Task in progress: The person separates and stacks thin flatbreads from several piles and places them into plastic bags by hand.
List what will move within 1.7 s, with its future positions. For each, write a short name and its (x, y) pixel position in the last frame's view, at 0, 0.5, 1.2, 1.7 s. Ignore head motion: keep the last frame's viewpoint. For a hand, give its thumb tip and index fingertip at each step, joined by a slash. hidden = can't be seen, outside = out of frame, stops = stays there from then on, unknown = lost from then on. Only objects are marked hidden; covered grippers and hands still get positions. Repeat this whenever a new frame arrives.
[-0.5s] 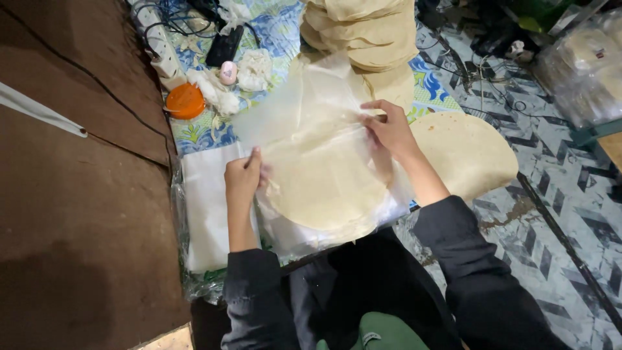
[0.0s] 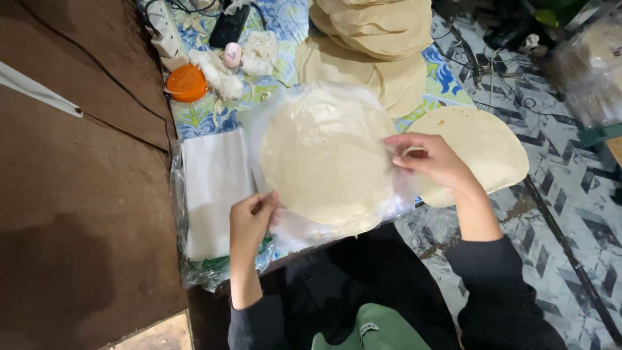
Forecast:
left hand: (276, 197)/(279, 206) (285, 219)/(284, 225) (404, 274)/(397, 268) (431, 218)/(418, 184)
right hand: (398, 164)/(387, 140) (396, 182)/(384, 155) (409, 180)/(413, 172) (425, 169)/(433, 166)

